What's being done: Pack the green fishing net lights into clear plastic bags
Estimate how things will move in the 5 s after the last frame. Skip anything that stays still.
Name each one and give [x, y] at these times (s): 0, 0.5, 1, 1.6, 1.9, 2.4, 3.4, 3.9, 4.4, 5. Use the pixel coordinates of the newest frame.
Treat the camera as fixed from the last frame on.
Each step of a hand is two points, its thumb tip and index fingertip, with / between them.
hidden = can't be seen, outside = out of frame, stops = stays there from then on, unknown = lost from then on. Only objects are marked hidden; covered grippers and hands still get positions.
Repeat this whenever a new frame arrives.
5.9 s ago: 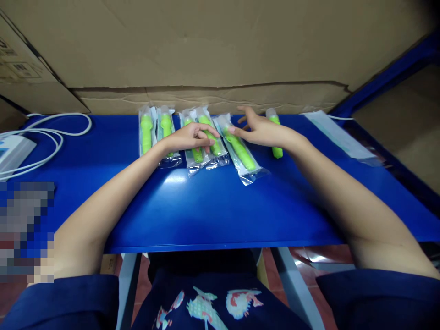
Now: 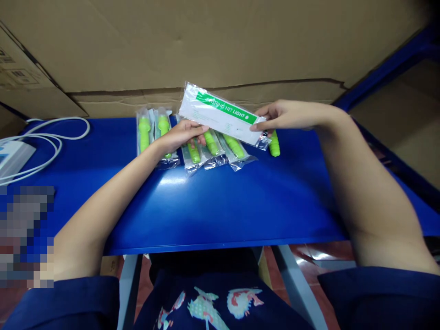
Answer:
clear plastic bag with label card: [224, 117] [214, 116] [210, 113] [213, 125] [212, 130] [212, 129] [203, 138] [195, 89] [223, 128] [212, 131]
left hand: [211, 129]/[211, 135] [215, 133]/[210, 138] [215, 129]/[206, 138] [215, 136]/[205, 143] [217, 131]/[204, 141] [219, 129]/[203, 141] [204, 143]/[193, 146] [196, 110]/[181, 118] [196, 144]/[193, 143] [190, 142]/[183, 139]
right hand: [245, 135]/[248, 134] [238, 137]/[247, 134] [237, 134]/[239, 130] [233, 140]/[236, 143] [229, 143]/[234, 146] [211, 142]/[233, 156] [224, 107]/[221, 116] [224, 105]/[222, 121] [237, 90]/[225, 118] [226, 126]/[222, 125]

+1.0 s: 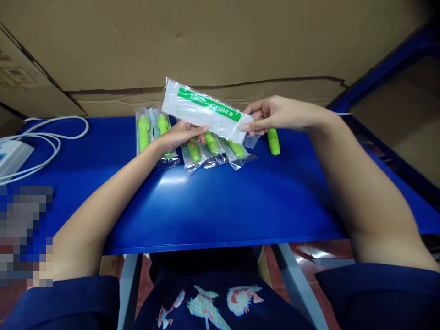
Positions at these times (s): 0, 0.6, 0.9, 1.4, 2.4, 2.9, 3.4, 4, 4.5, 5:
clear plastic bag with label card: [210, 112] [212, 123] [212, 129] [211, 128] [202, 137] [194, 87] [222, 126] [211, 130] stops
left hand: [215, 128]/[205, 137] [215, 134]/[205, 141] [217, 130]/[204, 140] [218, 128]/[202, 140] [203, 142]/[193, 145] [196, 108]/[180, 116] [196, 143]/[192, 142] [189, 141]/[182, 138] stops
right hand: [236, 133]/[239, 129] [232, 139]/[235, 142] [229, 141]/[234, 145] [210, 140]/[232, 155] [223, 106]/[221, 114] [224, 103]/[222, 119] [237, 88]/[225, 117] [226, 124]/[222, 124] stops

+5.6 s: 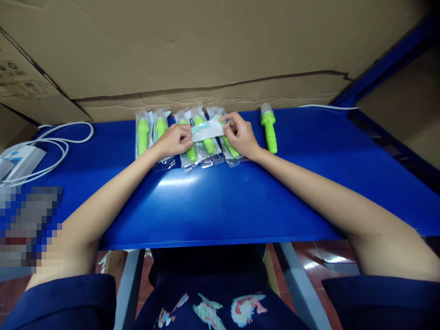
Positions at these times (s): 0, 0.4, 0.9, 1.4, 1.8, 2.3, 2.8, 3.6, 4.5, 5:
clear plastic bag with label card: [208, 131] [207, 131] [207, 130] [195, 122] [192, 126] [177, 133] [164, 142] [164, 144] stops
green fishing net light: [269, 128] [269, 128] [269, 128] [269, 128] [269, 128] [270, 129] [259, 129] [241, 111] [234, 115] [209, 129]
left hand: [187, 143]/[178, 142] [187, 144]/[178, 144] [187, 144]/[179, 146] [182, 130]/[189, 130] [180, 130]/[187, 133] [194, 136]/[199, 130] [195, 143]/[191, 123] [197, 144]/[195, 125] [193, 130]/[195, 130] [199, 139]/[198, 132]
right hand: [222, 127]/[219, 123] [223, 128]/[219, 124] [221, 126]/[221, 119] [223, 124]/[231, 106] [221, 124]/[229, 107] [257, 115]/[268, 106] [248, 115]/[260, 108] [244, 96]/[257, 85] [241, 103]/[255, 96] [226, 123]/[231, 113]

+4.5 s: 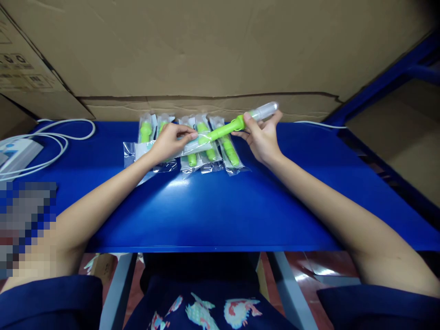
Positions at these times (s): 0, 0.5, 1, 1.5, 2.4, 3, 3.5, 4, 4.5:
clear plastic bag with label card: [168, 149] [169, 149] [172, 149] [173, 148] [169, 150] [183, 159] [194, 182] [206, 188] [207, 187]
green fishing net light: [237, 125] [213, 135] [201, 145] [192, 143] [171, 150] [184, 159] [198, 175] [209, 181] [209, 180]
left hand: [196, 135]/[198, 136] [202, 145]/[201, 138] [203, 145]/[202, 137] [202, 143]/[202, 136] [201, 141]/[201, 132] [207, 132]/[205, 123] [212, 142]/[203, 129] [213, 137]/[203, 128] [209, 135]/[211, 135]
right hand: [245, 114]/[257, 108] [229, 131]/[234, 122] [216, 144]/[224, 140] [218, 144]/[225, 136] [211, 151]/[208, 141] [214, 141]/[233, 114] [210, 139]/[220, 127] [211, 139]/[215, 130] [212, 142]/[211, 134]

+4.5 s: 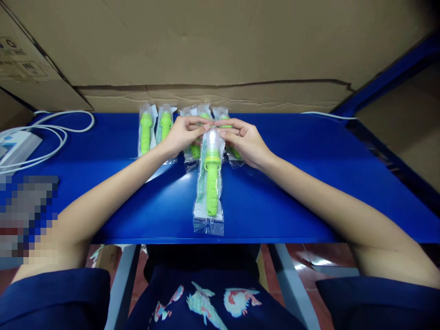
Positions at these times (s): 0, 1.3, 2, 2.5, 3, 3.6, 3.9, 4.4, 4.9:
clear plastic bag with label card: [210, 181] [221, 179] [223, 178] [223, 176] [225, 179] [223, 179] [223, 174] [246, 140] [261, 137]
green fishing net light: [212, 173] [221, 172] [223, 172] [224, 170] [225, 172] [224, 173] [223, 169] [246, 138] [260, 134]
left hand: [212, 127]/[214, 126] [210, 130]/[218, 128] [223, 128]/[213, 138] [225, 125]/[216, 139] [226, 125]/[215, 141] [225, 125]/[212, 141] [221, 118]/[213, 136] [203, 103]/[205, 122] [204, 146]/[212, 133]
right hand: [216, 134]/[214, 125] [223, 131]/[231, 131] [220, 128]/[230, 134] [230, 113]/[219, 136] [224, 127]/[221, 140] [223, 127]/[223, 140] [225, 116]/[220, 140] [237, 102]/[235, 122] [253, 112]/[256, 124]

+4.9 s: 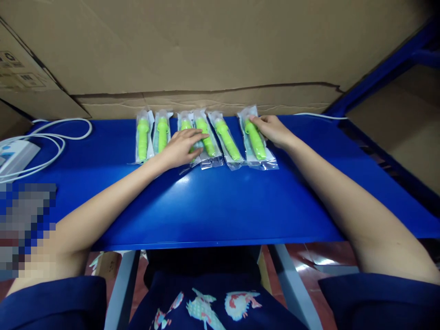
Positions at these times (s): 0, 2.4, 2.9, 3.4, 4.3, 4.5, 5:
clear plastic bag with label card: [256, 139] [240, 139] [240, 139] [240, 139] [251, 151] [245, 145] [238, 139]
green fishing net light: [255, 137] [239, 136] [239, 136] [239, 136] [255, 149] [248, 144] [235, 135]
left hand: [201, 150]/[208, 137] [111, 244]/[124, 239] unknown

